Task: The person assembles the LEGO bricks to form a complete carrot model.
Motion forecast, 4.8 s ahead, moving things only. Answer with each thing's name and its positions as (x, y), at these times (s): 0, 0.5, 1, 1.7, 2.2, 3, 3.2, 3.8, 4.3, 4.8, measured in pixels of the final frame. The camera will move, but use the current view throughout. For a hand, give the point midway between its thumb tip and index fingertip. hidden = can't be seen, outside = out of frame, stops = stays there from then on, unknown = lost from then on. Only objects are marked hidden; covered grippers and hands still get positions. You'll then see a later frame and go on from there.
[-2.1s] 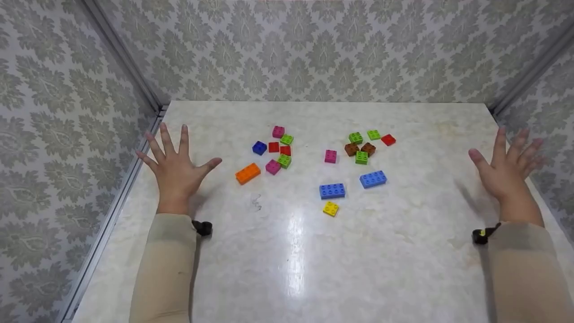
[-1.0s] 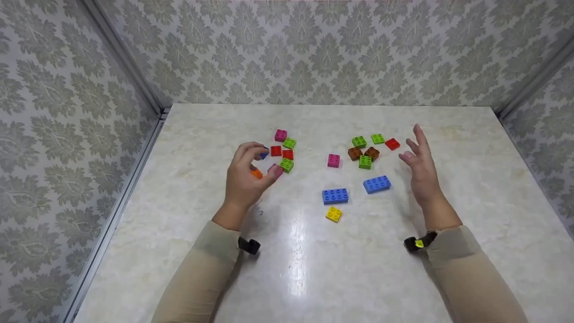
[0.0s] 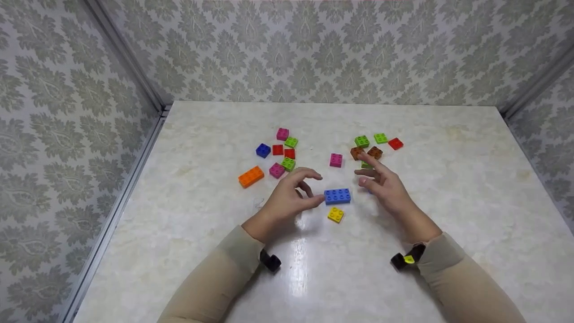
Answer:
left hand: (318, 186) (329, 204) (327, 209) (327, 211) (325, 207) stops
right hand: (355, 163) (344, 179) (339, 192) (341, 193) (342, 192) (337, 199) stops

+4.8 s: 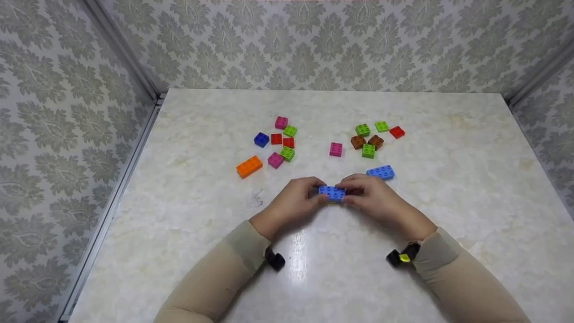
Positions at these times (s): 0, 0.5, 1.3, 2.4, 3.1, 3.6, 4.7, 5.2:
long orange brick: (249, 166) (249, 166) (249, 166) (253, 161) (282, 171) (307, 183) (319, 185) (320, 185)
left hand: (324, 193) (322, 192) (298, 166) (251, 162) (282, 170) (306, 182) (316, 183) (316, 183)

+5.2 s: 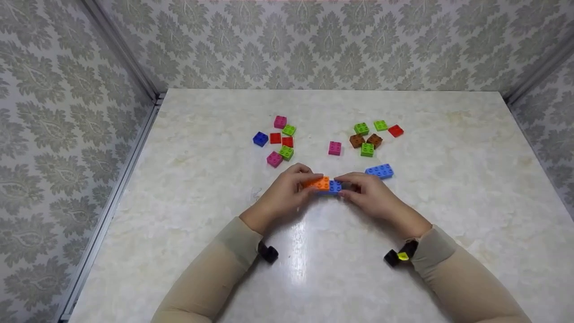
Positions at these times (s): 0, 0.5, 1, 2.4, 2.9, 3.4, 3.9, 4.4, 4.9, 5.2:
long light blue brick: (379, 171) (379, 171) (379, 171) (379, 174) (378, 172) (367, 174) (357, 178) (349, 180) (345, 181) (342, 181)
right hand: (332, 185) (331, 185) (346, 169) (368, 167) (368, 166) (357, 169) (347, 173) (340, 177) (335, 177) (333, 178)

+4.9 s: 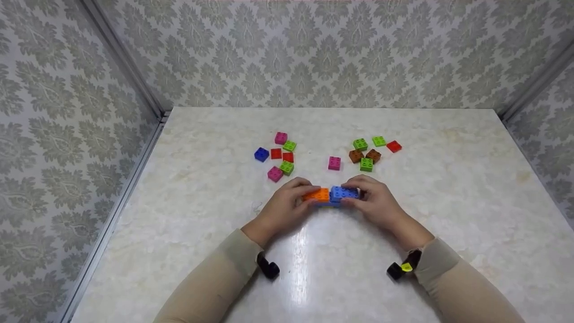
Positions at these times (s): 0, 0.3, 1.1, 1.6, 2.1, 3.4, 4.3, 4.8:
pink square brick: (275, 174) (275, 174) (275, 174) (275, 174) (275, 174) (275, 174) (282, 172) (297, 180)
left hand: (314, 193) (314, 193) (314, 193) (315, 193) (297, 178) (272, 173) (280, 170) (296, 178)

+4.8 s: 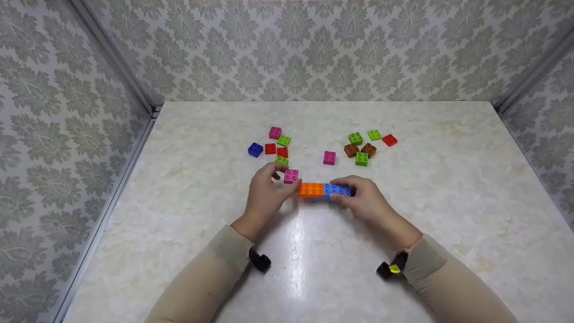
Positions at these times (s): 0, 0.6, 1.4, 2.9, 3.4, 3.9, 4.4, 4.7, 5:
pink square brick: (291, 176) (300, 183) stops
lime green square brick: (361, 159) (361, 159) (361, 159) (361, 159) (360, 161) (359, 164) (352, 168) (349, 172) (347, 178)
left hand: (290, 173) (299, 182) stops
right hand: (325, 188) (325, 188) (325, 188) (361, 155) (359, 160) (356, 162) (348, 167) (345, 171) (343, 177)

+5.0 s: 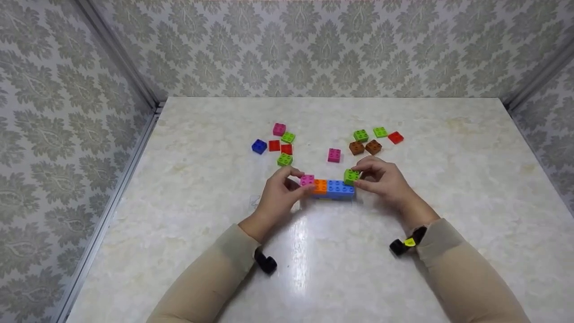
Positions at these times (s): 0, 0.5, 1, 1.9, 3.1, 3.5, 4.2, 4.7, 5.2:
lime green square brick: (285, 160) (285, 160) (285, 160) (285, 160) (285, 160) (285, 159) (287, 161) (300, 162) (315, 172)
left hand: (305, 180) (304, 180) (305, 179) (304, 179) (280, 155) (282, 156) (286, 158) (297, 160) (313, 171)

